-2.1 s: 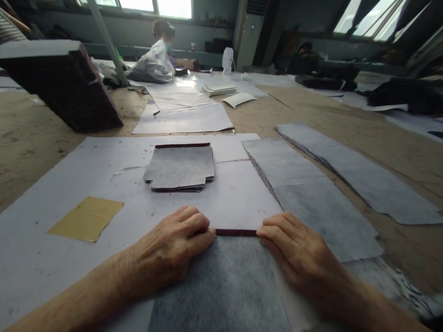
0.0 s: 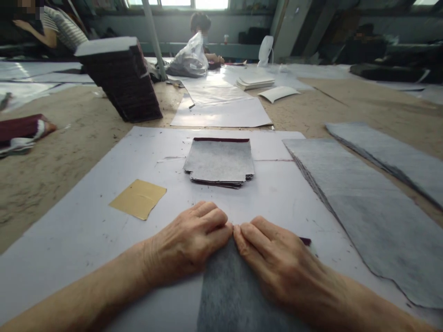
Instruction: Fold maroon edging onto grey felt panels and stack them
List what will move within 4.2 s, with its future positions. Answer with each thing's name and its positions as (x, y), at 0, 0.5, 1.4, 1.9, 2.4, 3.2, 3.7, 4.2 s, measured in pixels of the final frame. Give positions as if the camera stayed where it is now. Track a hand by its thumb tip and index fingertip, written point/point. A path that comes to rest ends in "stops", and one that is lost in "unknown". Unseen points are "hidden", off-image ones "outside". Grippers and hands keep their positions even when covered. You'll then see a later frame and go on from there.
grey felt panel with maroon edge: (242, 295) (244, 283) (234, 241) (236, 241) (240, 242) (221, 163) (222, 162) (224, 161)
left hand: (219, 234)/(235, 233) (220, 296)/(234, 277) unknown
right hand: (253, 249)/(236, 245) (248, 241)/(218, 223) (256, 232)/(254, 232) unknown

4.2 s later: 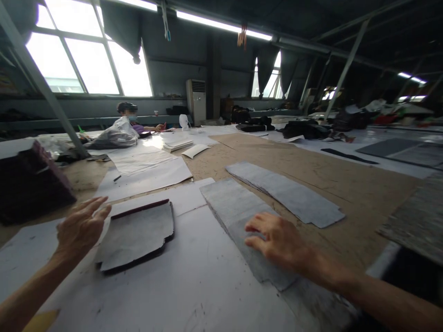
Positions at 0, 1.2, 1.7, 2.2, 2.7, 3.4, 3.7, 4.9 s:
grey felt panel with maroon edge: (260, 254) (270, 238) (234, 275) (182, 331) outside outside outside outside
right hand: (249, 238)/(247, 236) (268, 226)/(276, 238) unknown

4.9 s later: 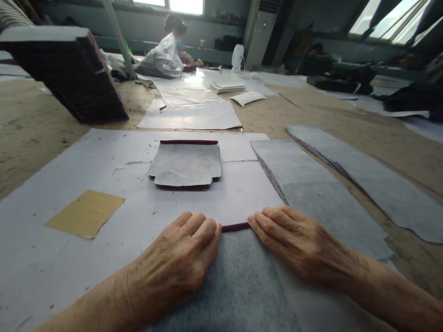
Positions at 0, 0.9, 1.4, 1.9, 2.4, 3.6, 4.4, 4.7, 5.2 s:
grey felt panel with maroon edge: (227, 288) (228, 294) (211, 296) (205, 298) (195, 291) (185, 291) (191, 293) (201, 299) (185, 295)
left hand: (212, 247)/(211, 250) (212, 246)/(214, 245) (181, 238)/(204, 231) (180, 247)/(197, 232) (151, 241)/(178, 233) (136, 290)/(162, 256) (141, 295)/(164, 257) (137, 294)/(165, 259) (159, 258)/(172, 232)
right hand: (267, 236)/(249, 226) (278, 222)/(256, 213) (236, 245)/(219, 234) (228, 244)/(204, 231) (204, 248)/(187, 236) (206, 239)/(167, 232) (212, 241)/(166, 239) (211, 226)/(187, 223) (209, 238)/(207, 250)

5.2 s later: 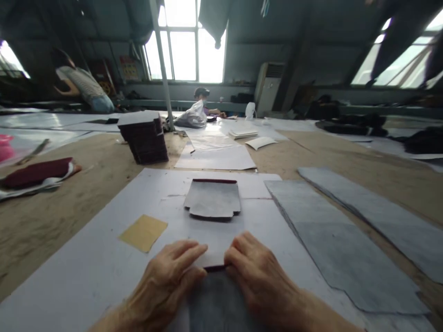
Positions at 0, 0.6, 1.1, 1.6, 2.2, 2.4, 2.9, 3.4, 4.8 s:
grey felt panel with maroon edge: (218, 304) (218, 239) (217, 201) stops
grey felt panel with maroon edge: (360, 263) (360, 263) (360, 263) (360, 263) (335, 263) (338, 265) (341, 264) outside outside
left hand: (200, 269)/(209, 250) (204, 197)/(196, 209) (204, 177)/(205, 182) (200, 178)/(198, 169) (293, 269)/(309, 266) (313, 276)/(331, 267) (322, 266)/(324, 253) (312, 241)/(310, 242) (238, 266)/(257, 266)
right hand: (234, 260)/(233, 272) (250, 205)/(255, 212) (234, 180)/(233, 181) (258, 189)/(256, 191) (345, 260)/(348, 267) (348, 256)/(351, 267) (354, 249)/(363, 263) outside (292, 278)/(276, 274)

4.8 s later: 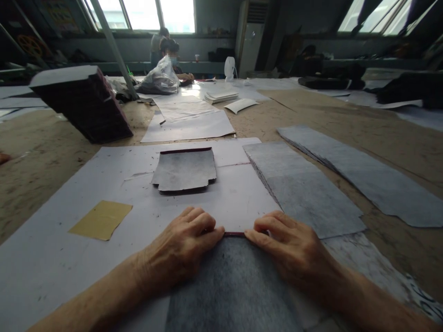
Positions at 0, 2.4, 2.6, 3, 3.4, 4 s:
grey felt panel with maroon edge: (232, 290) hidden hidden (244, 291) (243, 295) (245, 295)

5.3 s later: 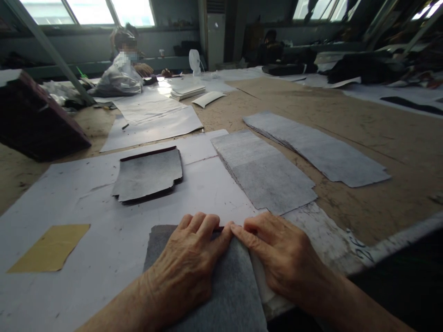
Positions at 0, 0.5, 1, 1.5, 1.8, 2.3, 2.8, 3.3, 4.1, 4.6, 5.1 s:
grey felt panel with maroon edge: (215, 288) (203, 289) (193, 288) (178, 292) (180, 293) (172, 284) (173, 282) (172, 278) (174, 290) (192, 304) (181, 318)
left hand: (204, 256)/(235, 227) (183, 235)/(209, 227) (173, 233)/(193, 231) (153, 233)/(173, 235) (158, 238)/(175, 239) (146, 236)/(164, 238) (142, 242)/(160, 242) (142, 283)/(159, 261) (140, 291)/(154, 269) (136, 283)/(151, 269) (133, 263)/(137, 271)
right hand: (259, 238)/(234, 227) (253, 243)/(233, 233) (255, 214)/(240, 215) (212, 239)/(197, 230) (203, 239)/(185, 228) (187, 238)/(175, 235) (189, 239)/(163, 228) (187, 234)/(154, 230) (187, 234)/(150, 235) (182, 232)/(181, 232) (156, 253)/(154, 257)

